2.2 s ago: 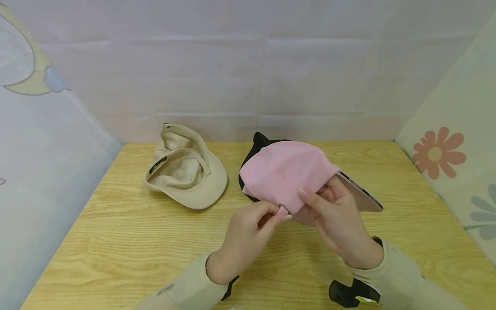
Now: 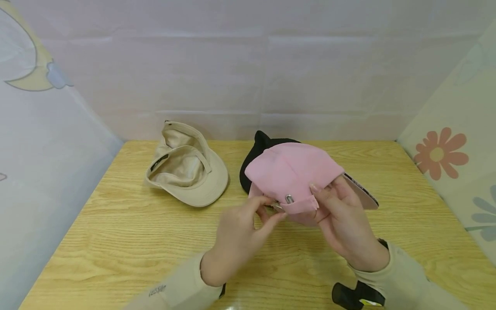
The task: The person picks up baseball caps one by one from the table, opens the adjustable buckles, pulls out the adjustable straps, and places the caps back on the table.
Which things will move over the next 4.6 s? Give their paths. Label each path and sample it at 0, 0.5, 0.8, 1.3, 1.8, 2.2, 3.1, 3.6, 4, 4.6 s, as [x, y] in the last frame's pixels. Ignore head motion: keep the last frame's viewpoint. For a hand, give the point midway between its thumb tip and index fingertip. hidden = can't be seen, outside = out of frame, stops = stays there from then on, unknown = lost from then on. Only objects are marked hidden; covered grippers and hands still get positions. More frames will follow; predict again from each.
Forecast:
pink baseball cap: [297, 181] [298, 181] [292, 184] [292, 186] [299, 183] [290, 189] [292, 191] [293, 191] [289, 192] [289, 192]
left hand: [284, 213] [286, 215] [278, 219] [278, 220] [281, 223] [285, 223] [286, 224] [290, 225] stops
right hand: [319, 174] [318, 176] [308, 182] [309, 181] [319, 175] [316, 178] [309, 186] [307, 188] [305, 194] [304, 196]

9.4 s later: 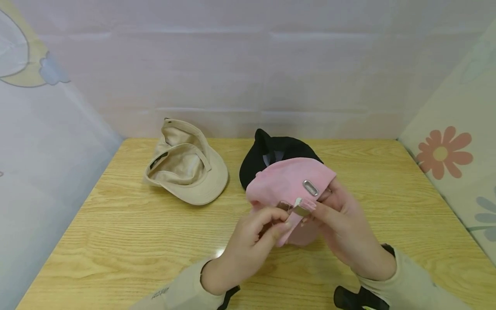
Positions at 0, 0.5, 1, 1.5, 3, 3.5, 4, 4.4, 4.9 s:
pink baseball cap: [291, 195] [293, 193] [295, 192] [293, 192] [307, 192] [304, 189] [296, 196] [286, 192] [280, 187]
left hand: [296, 227] [298, 220] [298, 221] [301, 222] [284, 212] [267, 197] [266, 203] [251, 182] [239, 176]
right hand: [311, 189] [309, 189] [310, 188] [309, 189] [329, 182] [325, 179] [319, 186] [315, 196] [315, 203]

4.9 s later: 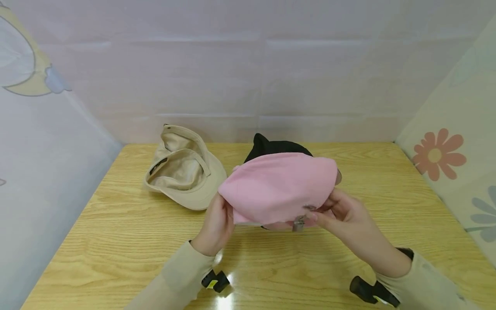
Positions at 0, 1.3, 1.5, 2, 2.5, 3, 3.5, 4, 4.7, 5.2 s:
pink baseball cap: [279, 190] [275, 198] [277, 201] [294, 199] [318, 179] [350, 162] [370, 157] [377, 157] [376, 166] [372, 172]
left hand: [238, 180] [228, 193] [231, 195] [246, 189] [243, 197] [238, 201] [235, 204] stops
right hand: [314, 205] [335, 200] [334, 210] [345, 212] [358, 204] [379, 198] [390, 196] [394, 195] [394, 198] [390, 200]

